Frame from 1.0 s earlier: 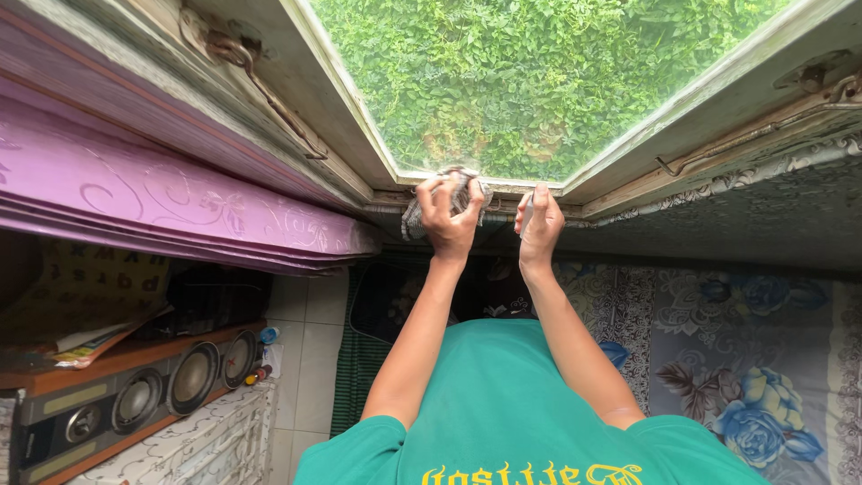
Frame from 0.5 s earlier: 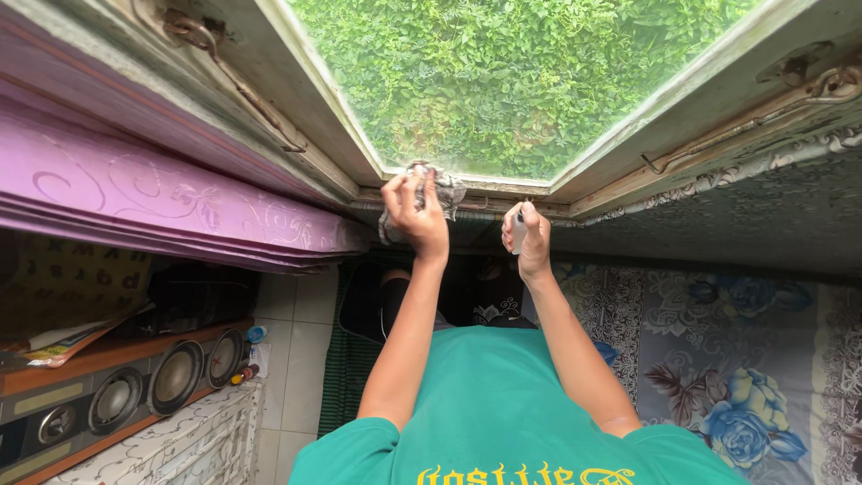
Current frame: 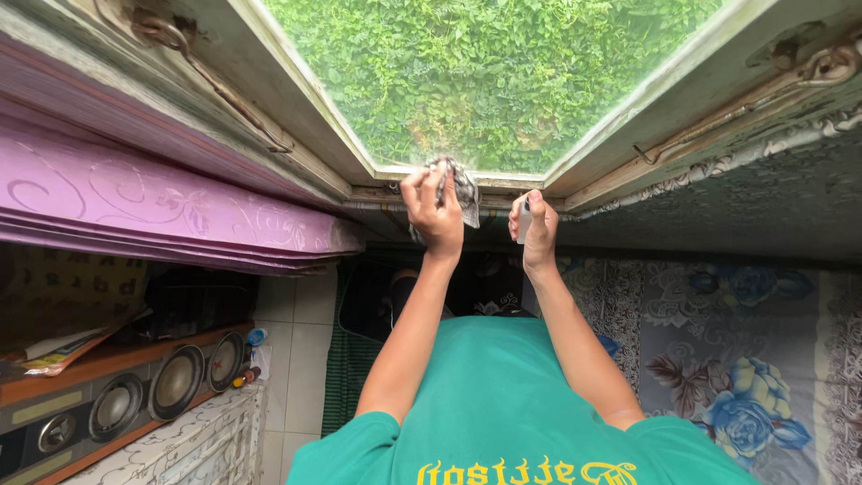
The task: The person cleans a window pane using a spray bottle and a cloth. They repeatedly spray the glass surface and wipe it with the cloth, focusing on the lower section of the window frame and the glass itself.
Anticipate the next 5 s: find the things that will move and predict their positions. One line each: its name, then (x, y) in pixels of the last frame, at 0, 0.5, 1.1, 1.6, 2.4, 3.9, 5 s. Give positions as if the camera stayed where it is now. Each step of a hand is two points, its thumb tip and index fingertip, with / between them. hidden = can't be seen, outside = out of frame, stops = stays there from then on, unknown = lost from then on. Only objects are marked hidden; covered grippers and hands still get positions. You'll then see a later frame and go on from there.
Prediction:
crumpled grey-white cloth: (450, 191) (460, 197) (481, 195) (496, 201) (526, 191) (404, 194) (375, 236)
small translucent spray bottle: (523, 220) (540, 218) (565, 228) (571, 239) (575, 240) (516, 238) (489, 259)
left hand: (453, 173)/(446, 164) (480, 181)/(489, 169) (524, 186)/(536, 171) (539, 193)/(558, 177) (535, 174)/(552, 157) (394, 176)/(387, 171) (360, 223)/(349, 214)
right hand: (537, 190)/(519, 214) (552, 185)/(532, 212) (580, 197)/(556, 223) (587, 210)/(562, 234) (593, 212)/(566, 236) (529, 211)/(511, 236) (500, 233)/(484, 254)

